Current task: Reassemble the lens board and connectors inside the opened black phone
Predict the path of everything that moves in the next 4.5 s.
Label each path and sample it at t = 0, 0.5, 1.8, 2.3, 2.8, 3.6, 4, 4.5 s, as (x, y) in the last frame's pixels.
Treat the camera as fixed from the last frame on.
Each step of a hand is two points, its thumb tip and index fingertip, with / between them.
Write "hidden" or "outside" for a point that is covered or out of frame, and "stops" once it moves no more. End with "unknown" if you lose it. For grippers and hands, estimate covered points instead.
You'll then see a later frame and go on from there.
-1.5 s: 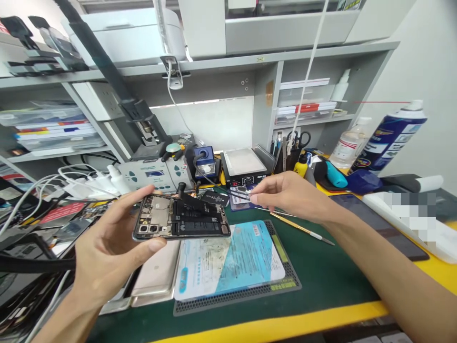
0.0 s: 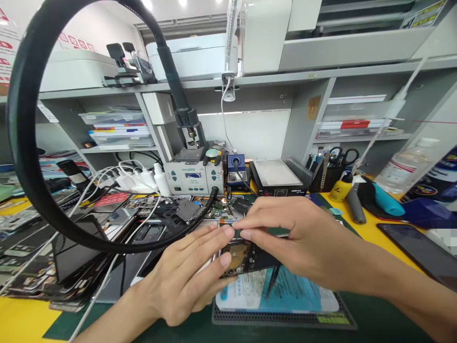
opened black phone: (248, 257) (246, 257) (255, 246) (262, 214) (267, 230) (258, 252) (253, 253) (250, 253)
left hand: (222, 272)/(232, 256) (224, 273)/(232, 253) (224, 259)/(226, 210) (248, 219)/(269, 196) unknown
right hand: (248, 230)/(233, 242) (245, 227)/(243, 242) (287, 247)/(258, 224) (276, 240)/(270, 217) (289, 227)/(283, 222) (278, 228)/(268, 223) (272, 233)/(266, 236) (272, 247)/(258, 235)

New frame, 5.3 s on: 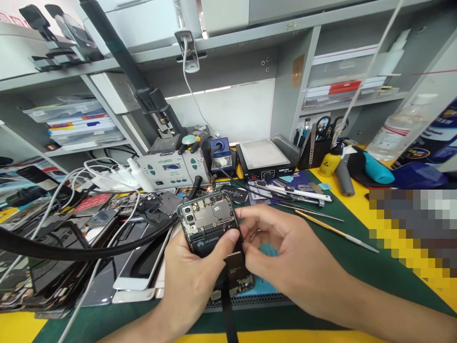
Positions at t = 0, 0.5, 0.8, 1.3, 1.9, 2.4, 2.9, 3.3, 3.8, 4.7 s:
left hand: (234, 228)/(229, 222) (234, 233)/(234, 221) (233, 232)/(234, 220) (230, 233)/(235, 218) (230, 235)/(235, 219) (228, 233)/(233, 218) (233, 233)/(238, 218) (233, 235)/(242, 227) (234, 238)/(237, 213) (210, 220)/(207, 212)
right hand: (242, 247)/(229, 226) (242, 245)/(232, 226) (242, 244)/(231, 227) (240, 233)/(224, 229) (238, 236)/(223, 230) (238, 233)/(228, 228) (238, 230)/(226, 230) (237, 222)/(232, 223) (238, 221)/(239, 232) (234, 243)/(224, 247)

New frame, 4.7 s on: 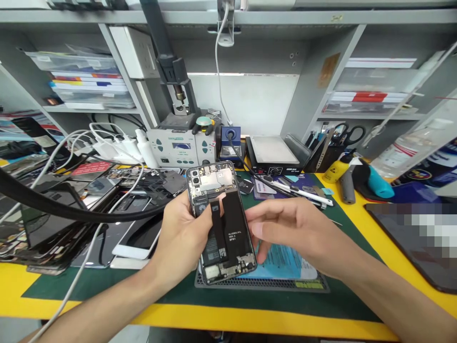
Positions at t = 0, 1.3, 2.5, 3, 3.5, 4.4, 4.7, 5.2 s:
left hand: (225, 201)/(222, 194) (225, 195)/(225, 193) (238, 235)/(230, 202) (242, 231)/(240, 223) (243, 224)/(232, 202) (243, 224)/(225, 193) (232, 227)/(217, 191) (234, 221)/(217, 192)
right hand: (250, 226)/(239, 229) (254, 238)/(243, 228) (270, 205)/(261, 200) (264, 208)/(258, 201) (263, 212)/(256, 203) (260, 209)/(255, 202) (261, 215)/(244, 210) (269, 218)/(264, 238)

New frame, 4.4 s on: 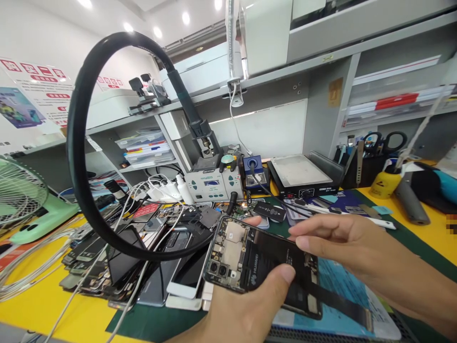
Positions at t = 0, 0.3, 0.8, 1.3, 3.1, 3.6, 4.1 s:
opened black phone: (262, 268) (260, 270) (261, 271) (261, 269) hidden hidden (248, 261)
gold-handled tool with white tip: hidden hidden hidden hidden (426, 269) outside (445, 340)
left hand: (283, 263)/(259, 230) (272, 265)/(251, 227) (273, 259)/(251, 229) (286, 253)/(258, 224) unknown
right hand: (297, 243)/(290, 235) (299, 252)/(280, 246) (308, 256)/(308, 278) (315, 257)/(323, 287) (413, 267)/outside (426, 228)/(432, 215) (351, 304)/(341, 295)

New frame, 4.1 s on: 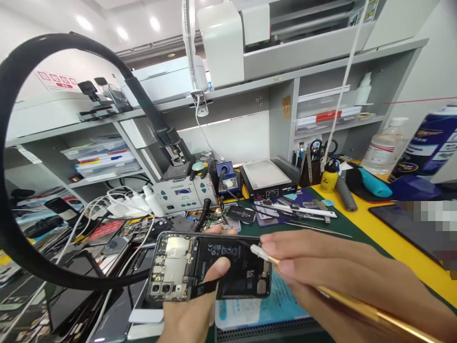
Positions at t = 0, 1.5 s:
gold-handled tool with white tip: (343, 300) (367, 276)
left hand: (217, 260)/(210, 228) (221, 251)/(216, 227)
right hand: (291, 288)/(277, 282) (315, 263)/(304, 263)

